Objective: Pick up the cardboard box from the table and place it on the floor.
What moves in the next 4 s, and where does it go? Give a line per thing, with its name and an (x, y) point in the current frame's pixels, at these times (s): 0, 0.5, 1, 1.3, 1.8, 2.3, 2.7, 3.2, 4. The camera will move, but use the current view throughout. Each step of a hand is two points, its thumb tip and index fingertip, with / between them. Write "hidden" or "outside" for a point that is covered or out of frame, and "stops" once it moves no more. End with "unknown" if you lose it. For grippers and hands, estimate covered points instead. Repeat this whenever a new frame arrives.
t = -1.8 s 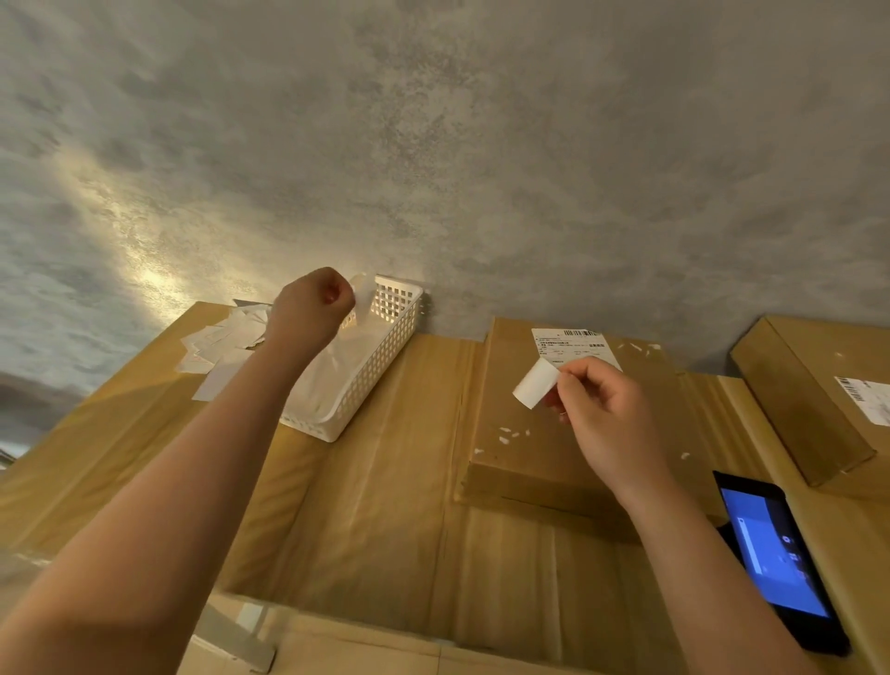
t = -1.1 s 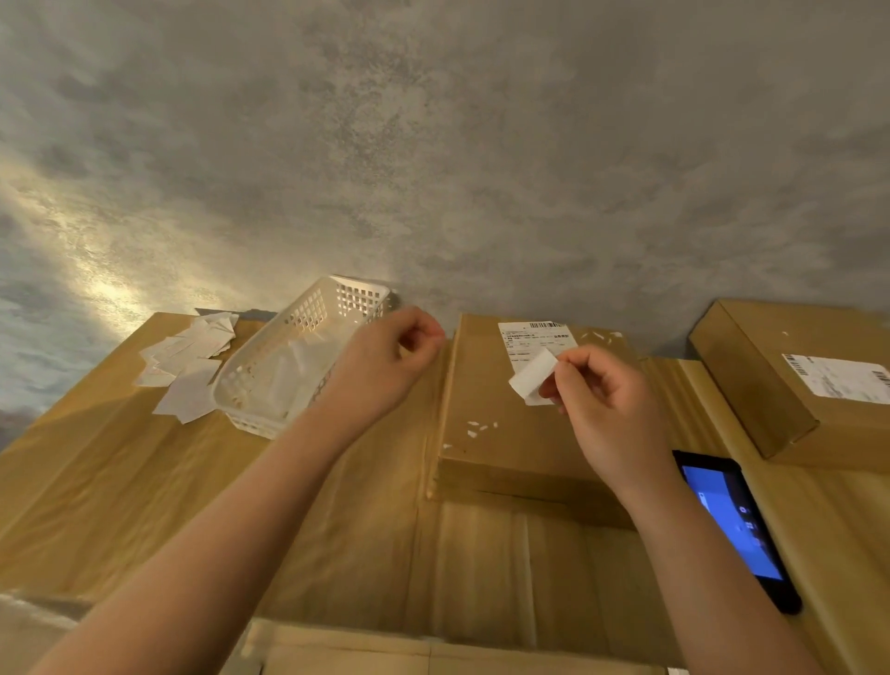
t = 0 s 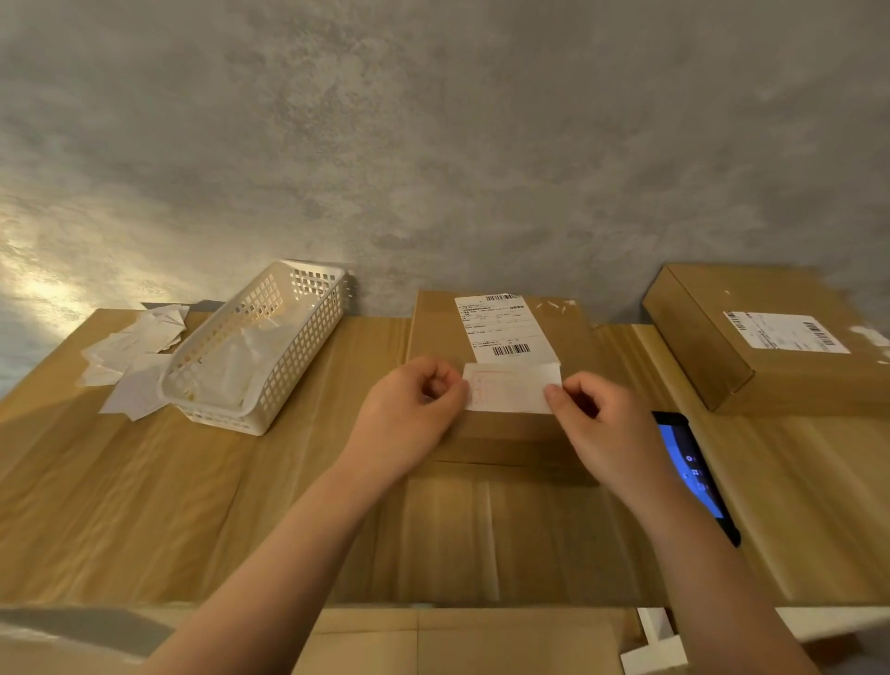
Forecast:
flat cardboard box with centered shipping label: (503, 370) (503, 370) (503, 370) (503, 370) (503, 370) (505, 378) (430, 393) outside outside
white sticker label with red print: (512, 388) (516, 411) (516, 415) (518, 415) (518, 415) (512, 418) (452, 460) outside outside
left hand: (464, 382)/(459, 394) (474, 401)/(466, 408) (473, 408)/(458, 397) (501, 440)/(498, 392) (489, 439)/(474, 375) (389, 390)/(405, 385) (286, 468)/(341, 456) outside outside
right hand: (547, 388)/(552, 411) (550, 411)/(568, 437) (547, 420)/(571, 421) (533, 448)/(538, 389) (561, 440)/(578, 373) (623, 402)/(610, 389) (553, 404)/(534, 385) (71, 526)/(5, 619) outside

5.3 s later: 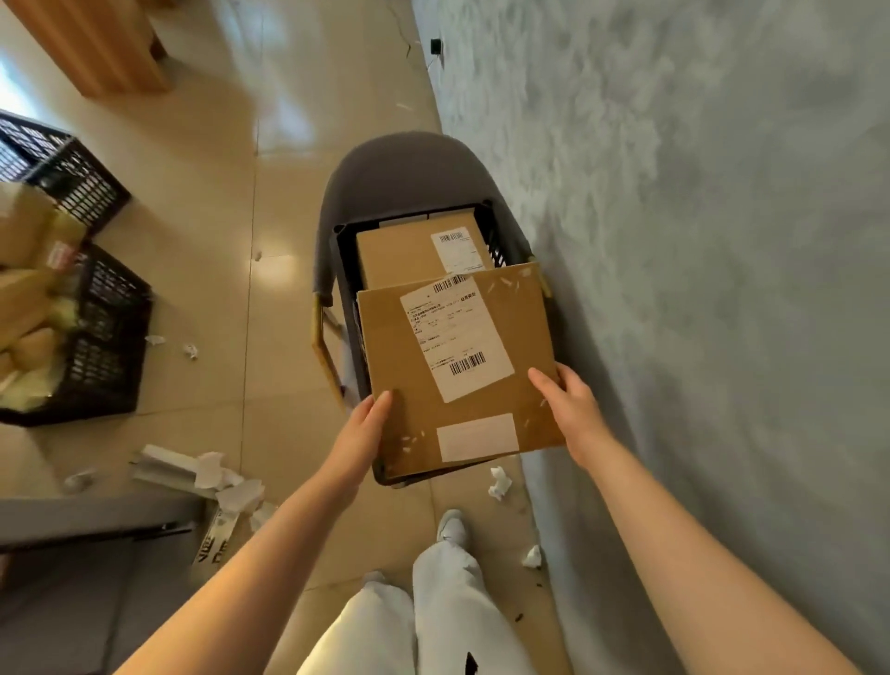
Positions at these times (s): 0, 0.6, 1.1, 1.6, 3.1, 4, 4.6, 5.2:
white sticker label with red print: (477, 438) (486, 423) (485, 415) (485, 415) hidden hidden hidden hidden
left hand: (389, 390)/(391, 392) (427, 419)/(394, 395) (422, 418)/(403, 366) outside/(594, 622) unknown
right hand: (533, 366)/(534, 362) (522, 360)/(531, 359) (557, 432)/(592, 404) outside unknown

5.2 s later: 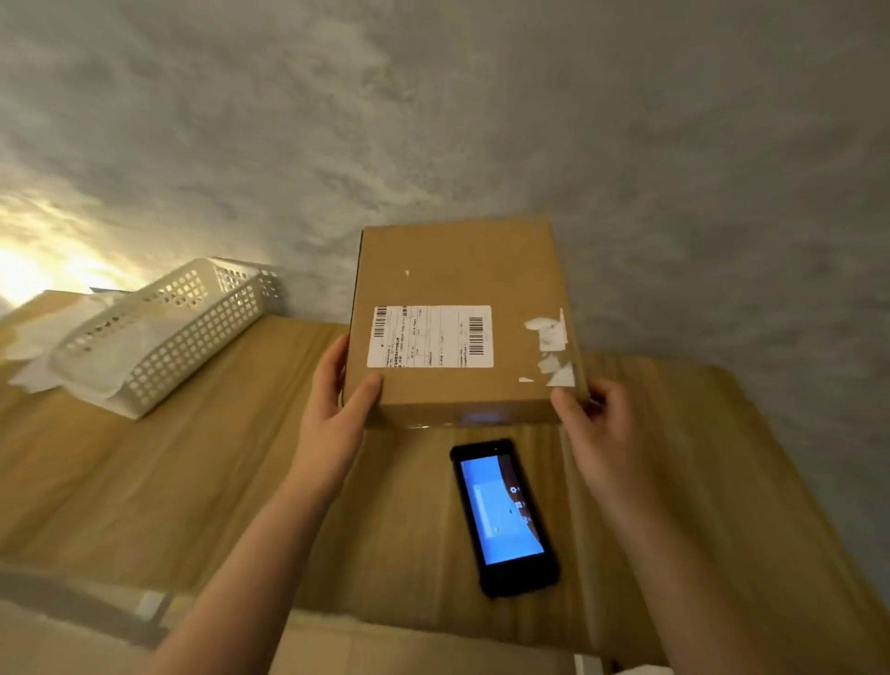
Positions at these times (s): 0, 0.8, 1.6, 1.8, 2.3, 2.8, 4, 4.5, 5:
cardboard box with torn sticker remnants: (463, 317) (318, 409) (308, 369) stops
black handheld scanner with blue screen: (503, 515) (503, 515) (503, 515) (503, 515) (493, 499) (352, 393) (277, 412) (447, 450) (448, 511)
left hand: (378, 370)/(349, 331) (203, 353)/(233, 337) (217, 389)/(225, 353) (213, 389)/(224, 356) (215, 393)/(226, 358) (212, 390)/(223, 358) stops
right hand: (554, 388)/(571, 377) (418, 369)/(446, 350) (409, 404)/(443, 393) (459, 449)/(504, 428) (442, 502)/(501, 452) (307, 391)/(368, 373) (255, 409)/(333, 387) (435, 437)/(499, 429) (430, 503)/(502, 483)

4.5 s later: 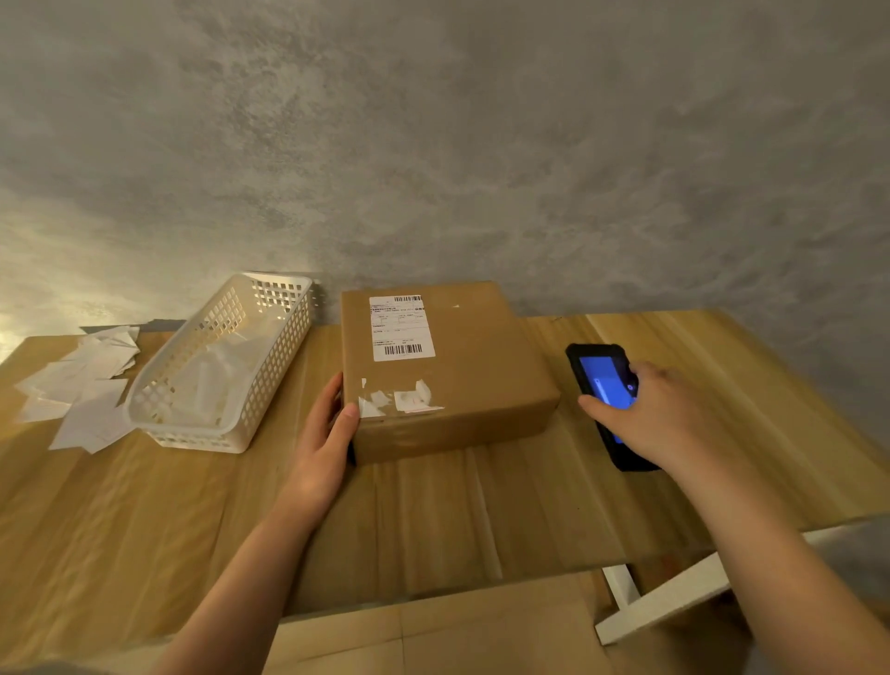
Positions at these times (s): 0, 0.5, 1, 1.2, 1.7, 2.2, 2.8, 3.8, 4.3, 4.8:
white sticker label with red print: (97, 422) (97, 422) (97, 422) (97, 422) (97, 422) (107, 423) (99, 431) (346, 388) (430, 377) (433, 379)
black handheld scanner with blue screen: (613, 404) (612, 459) (608, 451) stops
left hand: (353, 400)/(342, 368) (354, 400)/(343, 368) (326, 403)/(326, 370) (229, 389)/(240, 368) (125, 442)/(101, 425) (103, 438)/(102, 443) (112, 439)/(94, 427) (310, 400)/(316, 385) (371, 389)/(380, 397) (375, 393)/(387, 396)
right hand: (580, 399)/(623, 383) (576, 460)/(621, 430) (516, 355)/(530, 323) (393, 343)/(391, 319) (291, 382)/(290, 370) (294, 385)/(294, 375) (295, 380)/(295, 374) (365, 380)/(357, 367) (446, 372)/(441, 360) (449, 376)/(442, 365)

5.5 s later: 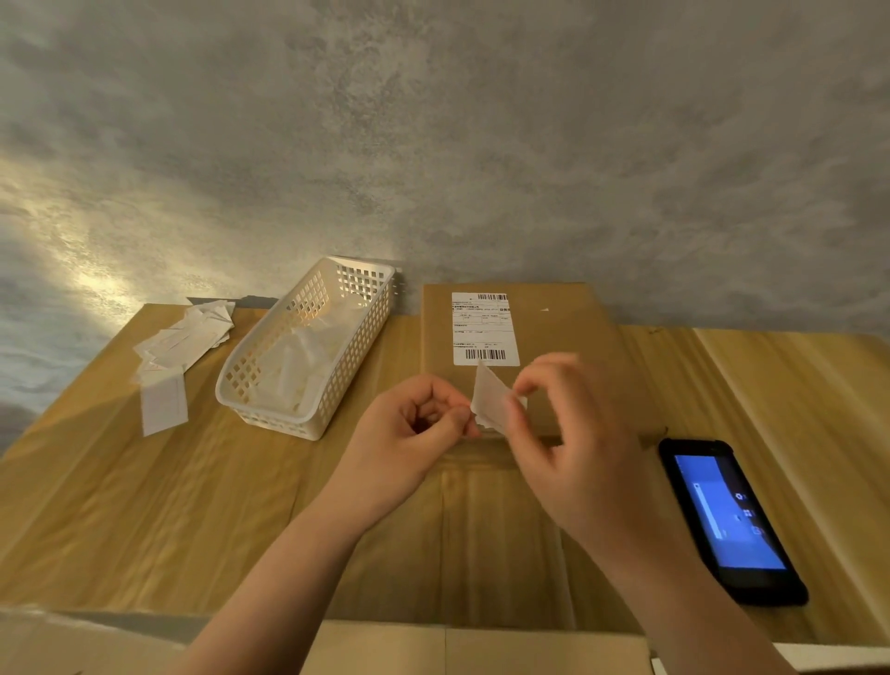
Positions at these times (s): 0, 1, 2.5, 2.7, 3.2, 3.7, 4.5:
white sticker label with red print: (494, 401) (483, 409) (525, 405) (518, 408) (503, 407) (471, 408) (443, 410)
left hand: (465, 409)/(472, 415) (479, 427)/(481, 429) (444, 412)/(462, 424) (427, 414)/(446, 424) (426, 421)/(436, 426) (429, 423)/(440, 430) (428, 419)/(436, 419)
right hand: (511, 396)/(519, 389) (494, 424)/(495, 425) (535, 385)/(524, 372) (524, 387)/(514, 385) (507, 383)/(500, 385) (480, 378)/(518, 308) (431, 418)/(444, 430)

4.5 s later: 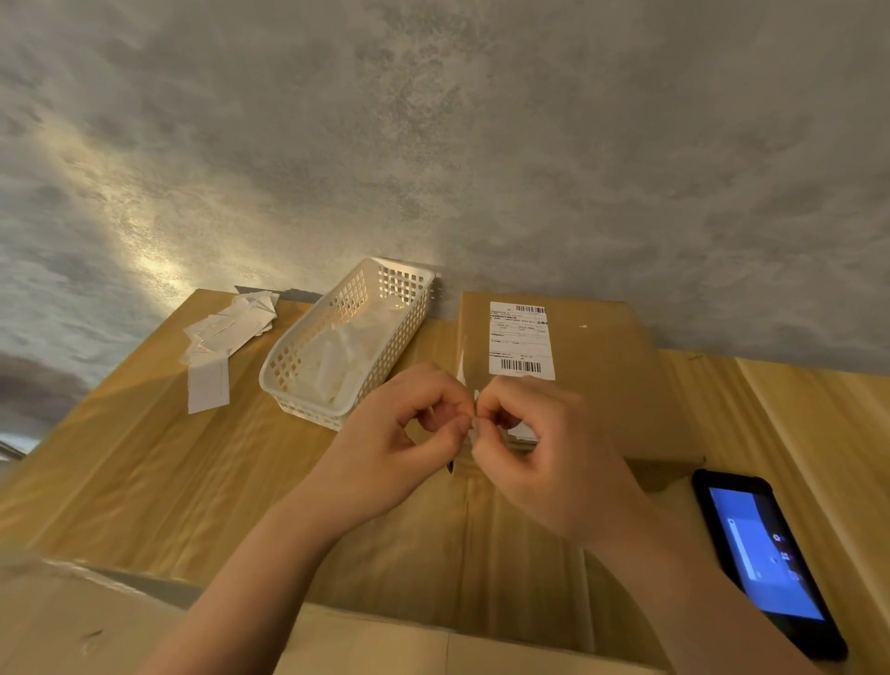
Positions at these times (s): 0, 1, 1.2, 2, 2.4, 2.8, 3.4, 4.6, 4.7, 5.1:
cardboard box with torn sticker remnants: (567, 381) (567, 381) (567, 381) (567, 381) (567, 381) (567, 381) (567, 381) (568, 398) (563, 405) (401, 528)
white sticker label with red print: (484, 418) (526, 359) (531, 355) (602, 401) (632, 421) (626, 425) (626, 429) (624, 449) (625, 475) (509, 626)
left hand: (468, 425)/(476, 426) (331, 339)/(316, 347) (391, 343)/(385, 346) (565, 392)/(563, 411) (600, 409)/(573, 421) (595, 414)/(572, 425) (620, 457)/(601, 400) (444, 402)/(472, 405) (439, 422)/(454, 413) (200, 627)/(293, 586)
right hand: (471, 424)/(484, 437) (549, 350)/(540, 364) (551, 343)/(536, 355) (653, 407)/(642, 418) (683, 417)/(687, 440) (672, 424)/(680, 443) (625, 454)/(648, 399) (687, 428)/(652, 417) (698, 434)/(656, 425) (560, 473)/(496, 512)

